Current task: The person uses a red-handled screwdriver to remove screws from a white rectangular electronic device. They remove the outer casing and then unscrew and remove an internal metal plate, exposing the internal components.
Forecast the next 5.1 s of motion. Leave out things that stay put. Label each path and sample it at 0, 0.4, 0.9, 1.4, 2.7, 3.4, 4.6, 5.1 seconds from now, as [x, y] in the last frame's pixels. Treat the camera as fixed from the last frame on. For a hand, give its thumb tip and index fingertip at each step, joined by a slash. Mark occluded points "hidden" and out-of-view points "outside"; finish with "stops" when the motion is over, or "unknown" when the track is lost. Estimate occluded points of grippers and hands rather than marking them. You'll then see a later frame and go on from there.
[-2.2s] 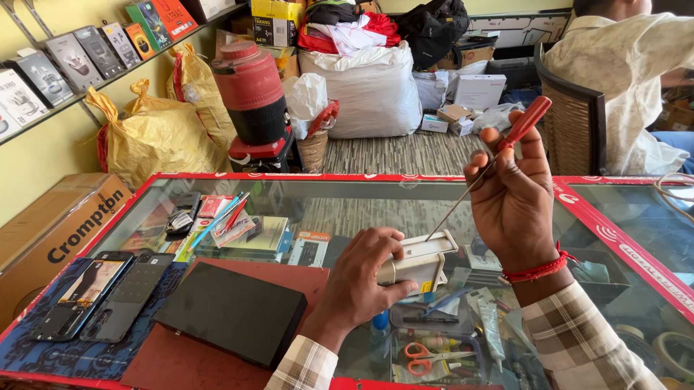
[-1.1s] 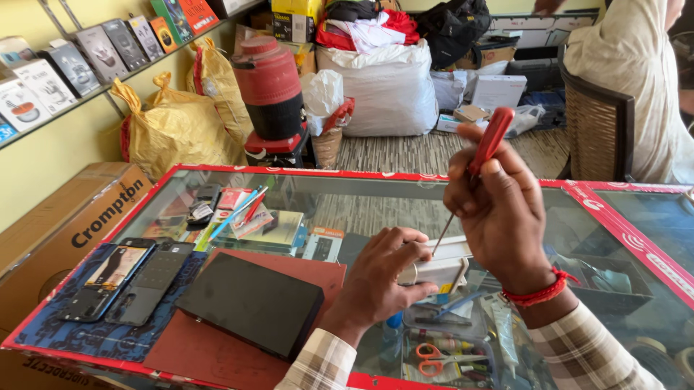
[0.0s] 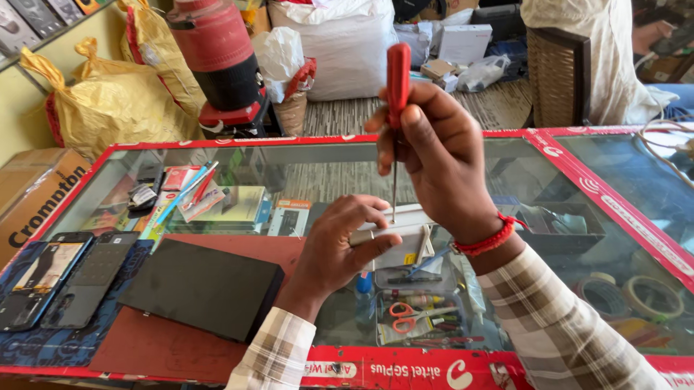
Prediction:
red-handled screwdriver: [397, 128] [408, 112] [406, 112] [411, 117] [432, 110] [448, 94] [423, 113] [428, 111]
white rectangular electronic device: [399, 236] [396, 240] [397, 241] [397, 241] [400, 239] [399, 231] [409, 234] [414, 232]
left hand: [400, 240]/[381, 227] [381, 223]/[384, 212] [388, 222]/[389, 213] [387, 224]/[392, 214] [390, 225]/[391, 224] [383, 240]/[367, 183] [404, 245]/[377, 178] [412, 243]/[384, 178]
right hand: [414, 114]/[390, 102] [411, 114]/[395, 91] [422, 105]/[401, 109] [440, 100]/[400, 114] [460, 92]/[422, 103] [478, 75]/[452, 87] [448, 99]/[425, 111] [451, 96]/[427, 110]

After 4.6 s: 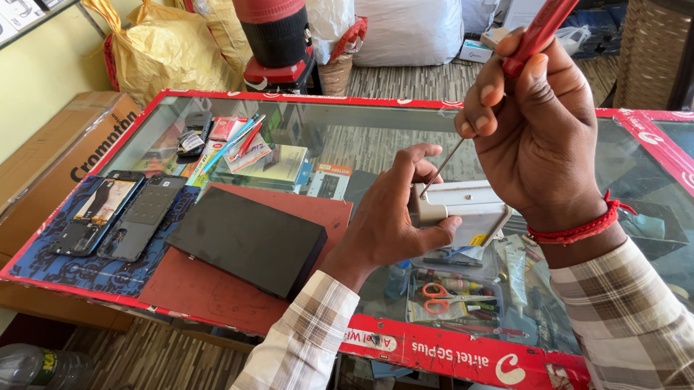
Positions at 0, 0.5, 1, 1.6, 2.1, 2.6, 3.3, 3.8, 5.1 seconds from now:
red-handled screwdriver: [506, 74] [515, 71] [450, 75] [447, 68] [477, 61] [490, 50] [444, 83] [450, 81] [444, 82]
white rectangular electronic device: [461, 212] [467, 211] [465, 213] [461, 213] [456, 210] [459, 210] [441, 212] stops
left hand: [453, 224]/[433, 148] [463, 223]/[442, 148] [466, 227]/[447, 156] [459, 227]/[440, 158] [459, 225]/[439, 156] [458, 221]/[438, 155] [454, 222]/[430, 163] [455, 223]/[430, 154] [462, 222]/[429, 170]
right hand: [543, 58]/[509, 71] [550, 53]/[514, 70] [496, 46]/[443, 31] [468, 22]/outside [521, 7]/[477, 24] [536, 11]/[501, 68] [490, 35]/[423, 70] [501, 24]/[438, 67] [485, 51]/[438, 79]

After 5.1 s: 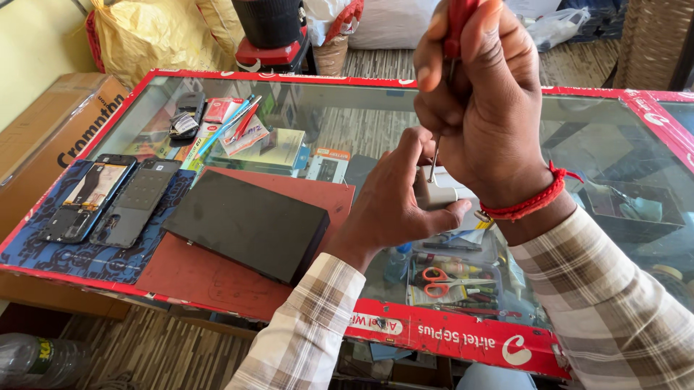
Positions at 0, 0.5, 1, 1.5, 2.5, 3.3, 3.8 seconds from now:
red-handled screwdriver: [453, 56] [448, 58] [451, 52] [444, 57] [476, 90] [470, 60] [462, 114]
white rectangular electronic device: [447, 195] [448, 194] [450, 195] [461, 192] stops
left hand: [465, 206]/[432, 152] [466, 206]/[433, 153] [465, 205]/[433, 154] [467, 206]/[445, 134] stops
right hand: [499, 23]/[447, 54] [492, 16]/[447, 45] [495, 9]/[456, 29] [486, 2]/[458, 28] outside/[519, 42] [513, 5]/[487, 38] outside/[523, 51]

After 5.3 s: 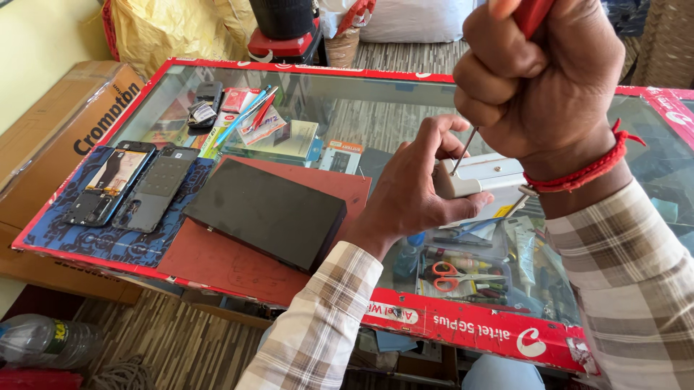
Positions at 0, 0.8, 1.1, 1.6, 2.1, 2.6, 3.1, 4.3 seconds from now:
red-handled screwdriver: [520, 32] [487, 117] [481, 42] [517, 40] [519, 42] [484, 112] [482, 109] hidden
small metal screw: [452, 173] [453, 173] [457, 171] [453, 173] [452, 173] [452, 173] [455, 172] [465, 167]
left hand: [489, 201]/[464, 122] [487, 202]/[462, 124] [484, 201]/[458, 122] [488, 201]/[461, 127] [492, 203]/[466, 124] [493, 202]/[468, 123] [452, 172]/[464, 167] [460, 176]/[463, 167]
right hand: outside/[523, 27] outside/[583, 42] outside/[494, 39] outside/[523, 33] outside/[535, 80] outside/[543, 82] outside/[525, 63] unknown

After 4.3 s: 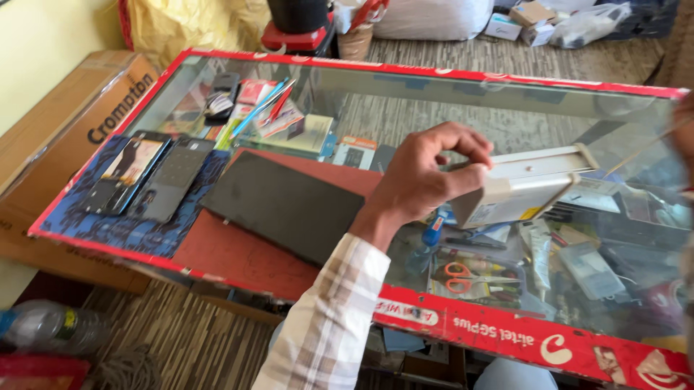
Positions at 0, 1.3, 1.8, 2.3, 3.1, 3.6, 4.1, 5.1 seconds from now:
red-handled screwdriver: hidden [662, 95] [662, 94] [662, 93] [677, 79] [611, 119] [597, 110] [645, 85]
white rectangular electronic device: [518, 186] [518, 186] [518, 186] [518, 186] [499, 178] [487, 147] [508, 149] [514, 160]
small metal screw: [489, 166] [439, 106] [366, 181] [359, 182] stops
left hand: [479, 176]/[482, 167] [427, 110]/[427, 106] [355, 182]/[358, 173] [356, 161]/[356, 152] [492, 172]/[483, 149] [429, 113]/[447, 130] [442, 113]/[448, 152] [485, 198]/[470, 152]

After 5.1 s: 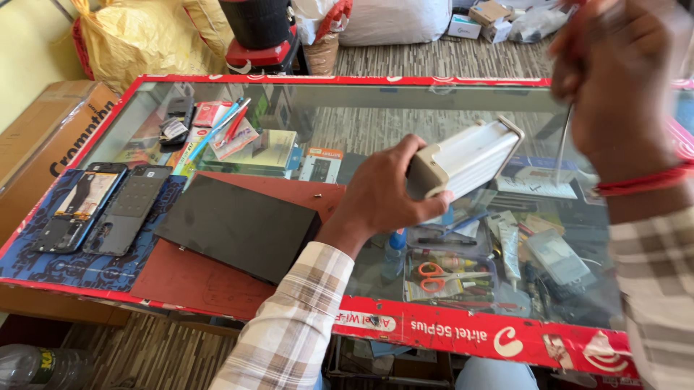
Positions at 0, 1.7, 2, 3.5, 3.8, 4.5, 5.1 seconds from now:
red-handled screwdriver: [573, 81] hidden [482, 81] [465, 77] [480, 79] [460, 75] [442, 46]
white rectangular electronic device: [466, 160] [469, 174] [470, 174] [480, 173] [478, 174] [459, 176] [435, 188]
left hand: [444, 199]/[427, 155] [443, 202]/[435, 158] [444, 202]/[434, 157] [450, 205]/[442, 155] [449, 205]/[442, 155] [438, 205]/[430, 153] [427, 206]/[419, 157]

